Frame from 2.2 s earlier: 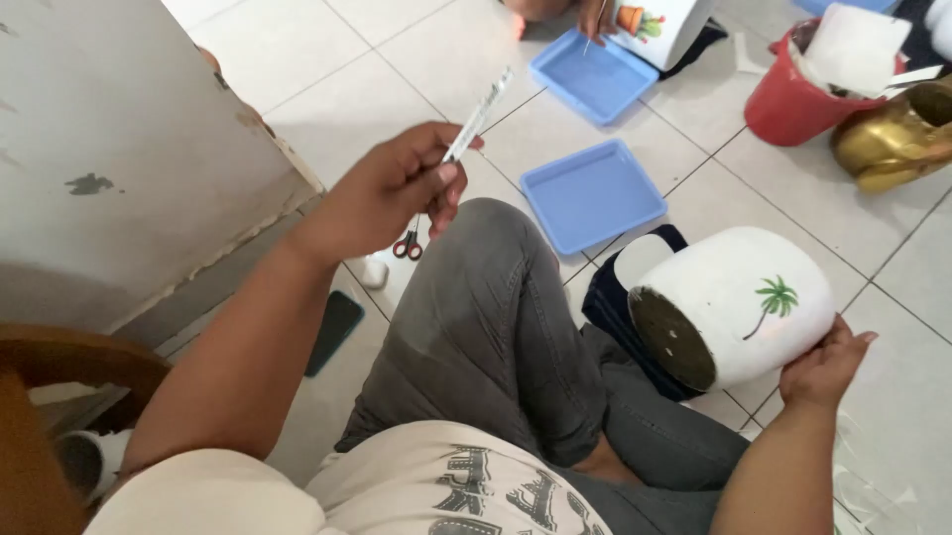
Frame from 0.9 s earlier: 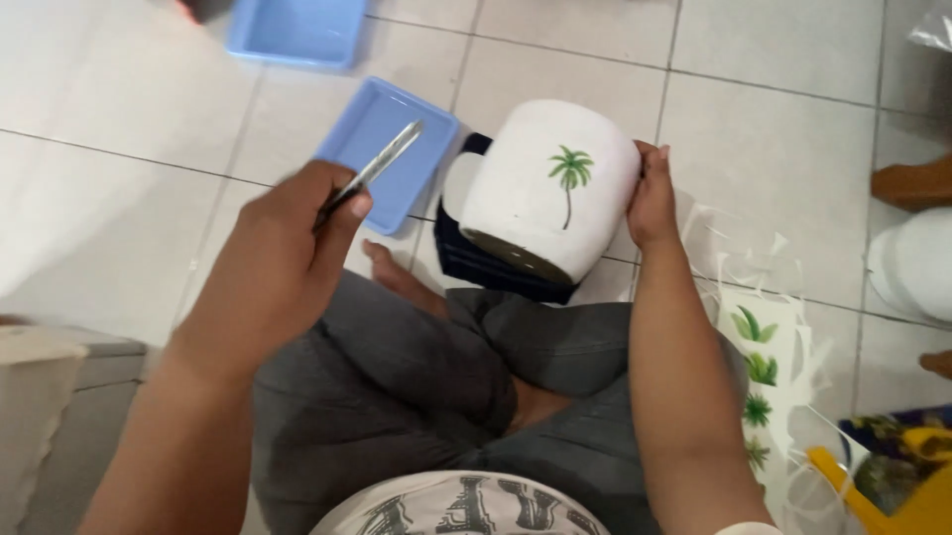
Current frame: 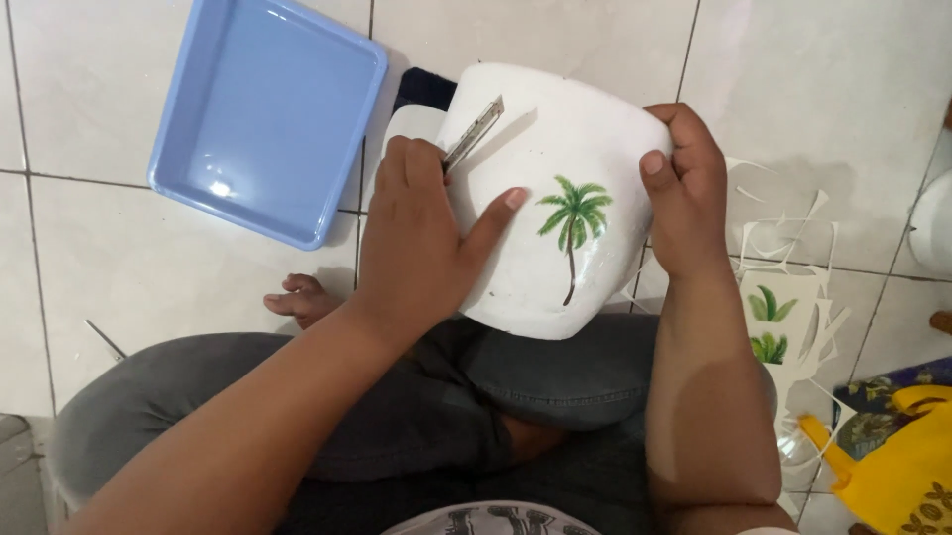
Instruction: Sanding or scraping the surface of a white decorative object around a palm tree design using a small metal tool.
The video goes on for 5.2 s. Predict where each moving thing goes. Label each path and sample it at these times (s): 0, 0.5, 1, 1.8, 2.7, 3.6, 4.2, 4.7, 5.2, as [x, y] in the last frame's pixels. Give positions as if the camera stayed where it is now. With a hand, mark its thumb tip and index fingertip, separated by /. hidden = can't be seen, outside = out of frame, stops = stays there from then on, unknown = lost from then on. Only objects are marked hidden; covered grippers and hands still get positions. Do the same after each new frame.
small metal cutter knife: [464, 143] [456, 150] [429, 137] [521, 233] [473, 166] [446, 163] [460, 181] [462, 172] [452, 174]
left hand: [516, 194]/[448, 171] [493, 195]/[439, 174] [472, 193]/[411, 166] [456, 279]/[511, 210] [514, 235]/[455, 179] [493, 294]/[432, 175] [473, 234]/[436, 198] [443, 211]/[443, 192] [429, 217]/[427, 184]
right hand: [646, 153]/[635, 126] [667, 155]/[635, 123] [644, 160]/[634, 114] [586, 203]/[647, 99] [609, 203]/[647, 89] [604, 209]/[648, 89] [597, 210]/[646, 91] [598, 207]/[651, 120] [511, 252]/[674, 120]

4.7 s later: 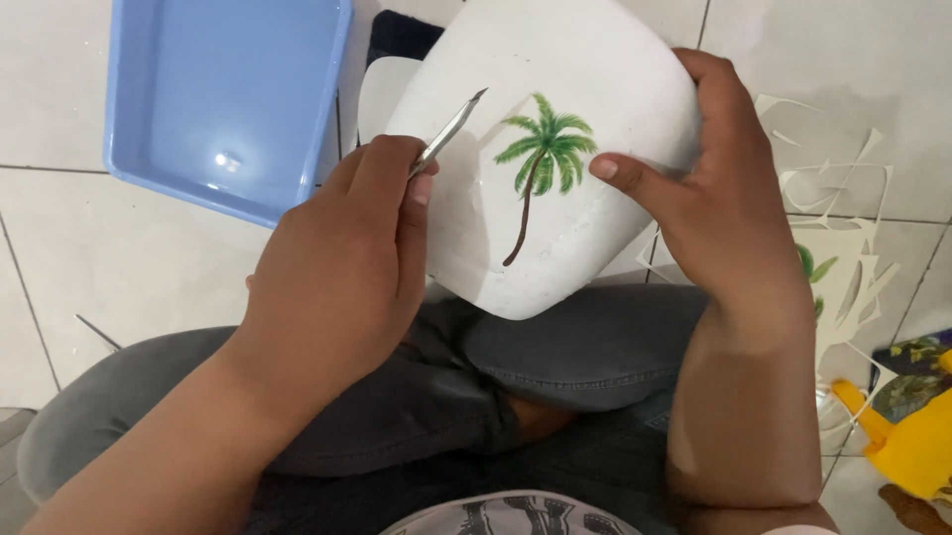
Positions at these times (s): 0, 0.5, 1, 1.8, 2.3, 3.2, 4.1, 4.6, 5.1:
white pot with palm tree design: [544, 146] [541, 146] [536, 142] [527, 165] [505, 152] [496, 141] stops
small metal cutter knife: [440, 140] [428, 143] [416, 135] [417, 169] [472, 241] [477, 233] [473, 237] stops
left hand: [421, 188]/[420, 165] [407, 195]/[401, 156] [398, 181]/[391, 145] [395, 235]/[388, 183] [443, 303]/[444, 222] [440, 296]/[456, 211] [435, 302]/[452, 216] [443, 304]/[448, 215] [437, 318]/[445, 219]
right hand: [601, 170]/[660, 63] [505, 227]/[689, 60] [489, 249]/[649, 70] [529, 188]/[657, 56] [512, 218]/[646, 50] [525, 222]/[595, 49] [514, 214]/[604, 55] stops

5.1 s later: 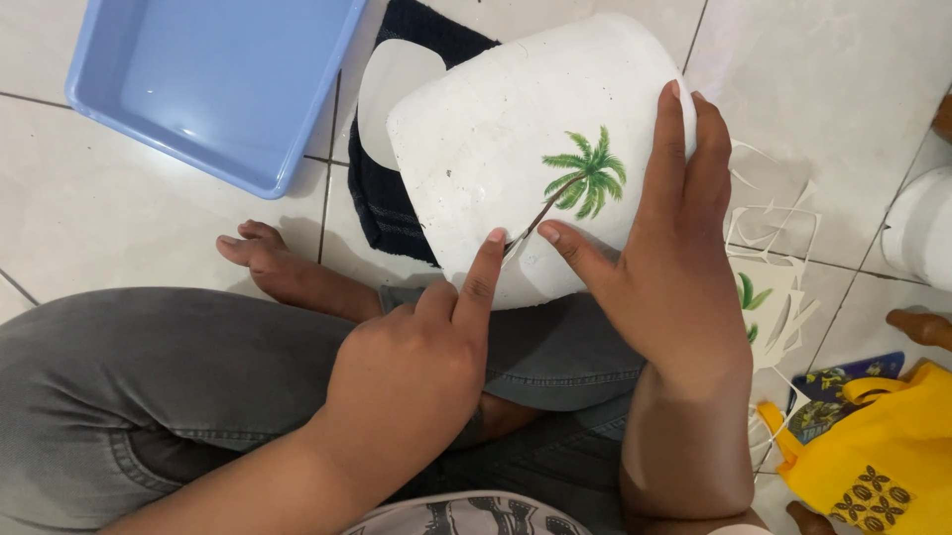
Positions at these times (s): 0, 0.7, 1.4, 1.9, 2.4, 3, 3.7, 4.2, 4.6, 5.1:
small metal cutter knife: [509, 251] [501, 255] [495, 255] [491, 258] [487, 256] [480, 256] [478, 257] [477, 256] [475, 258] [471, 261]
left hand: [457, 321]/[486, 224] [447, 325]/[479, 228] [434, 321]/[475, 225] [429, 320]/[470, 227] [412, 317]/[467, 229] [403, 308]/[462, 225] [399, 312]/[458, 229] [404, 321]/[456, 231] [407, 333]/[451, 231] [403, 335]/[446, 236]

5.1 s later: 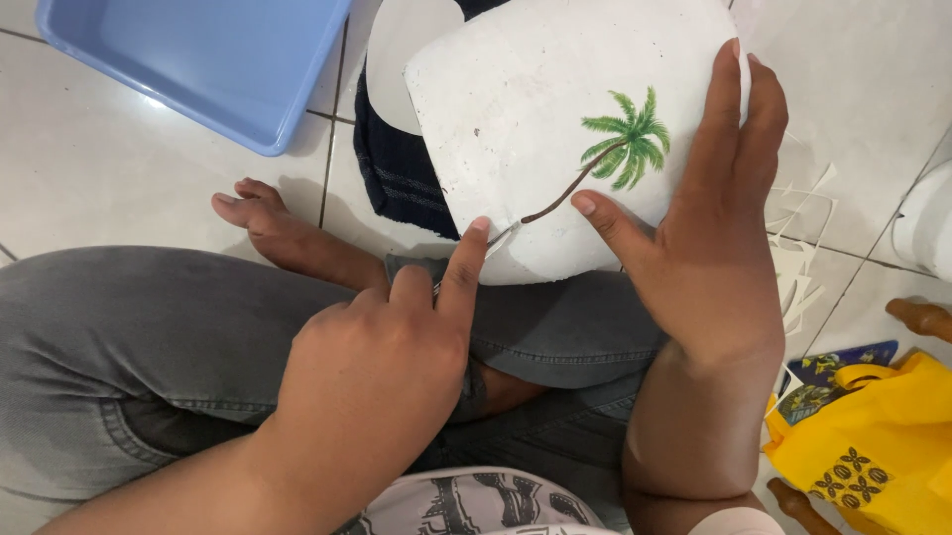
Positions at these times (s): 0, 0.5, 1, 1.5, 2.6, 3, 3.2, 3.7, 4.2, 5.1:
white pot with palm tree design: [573, 125] [574, 126] [577, 127] [575, 126] [579, 133] [582, 131] [580, 131] [580, 134] [577, 134] [579, 147]
small metal cutter knife: [492, 241] [487, 244] [479, 250] [458, 256] [485, 190] [505, 188] [499, 194] [503, 199] [504, 194] [520, 194]
left hand: [416, 317]/[468, 212] [407, 316]/[459, 214] [403, 316]/[454, 217] [382, 308]/[429, 234] [511, 211]/[461, 198] [523, 203]/[477, 192] [511, 203]/[475, 198] [515, 207]/[478, 207] [514, 201]/[476, 205] [542, 207]/[489, 199]
right hand: [571, 199]/[722, 59] [573, 197]/[725, 57] [575, 198]/[729, 59] [573, 197]/[726, 59] [569, 202]/[735, 69] [572, 200]/[735, 70] [572, 200]/[732, 72] stops

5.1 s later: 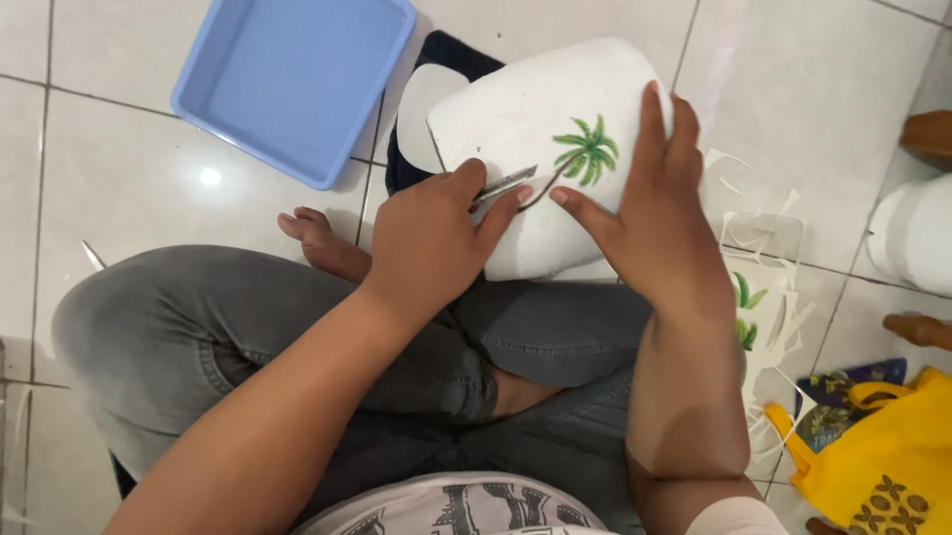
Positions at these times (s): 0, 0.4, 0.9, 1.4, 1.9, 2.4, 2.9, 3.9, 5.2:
white pot with palm tree design: [547, 156] [548, 164] [556, 144] [549, 169] [555, 182] [541, 169] stops
small metal cutter knife: [498, 186] [496, 185] [500, 128] [481, 140] [520, 211] stops
left hand: [515, 193]/[477, 192] [519, 204]/[480, 205] [494, 152]/[479, 155] [463, 179]/[462, 155] [484, 258]/[511, 192] [473, 265]/[508, 190] [471, 261]/[506, 191] [475, 258]/[505, 189] [469, 270]/[502, 192]
right hand: [559, 194]/[651, 95] [551, 175]/[663, 90] [558, 139]/[677, 60] [577, 159]/[659, 101] [585, 168]/[660, 97] [560, 189]/[643, 95] stops

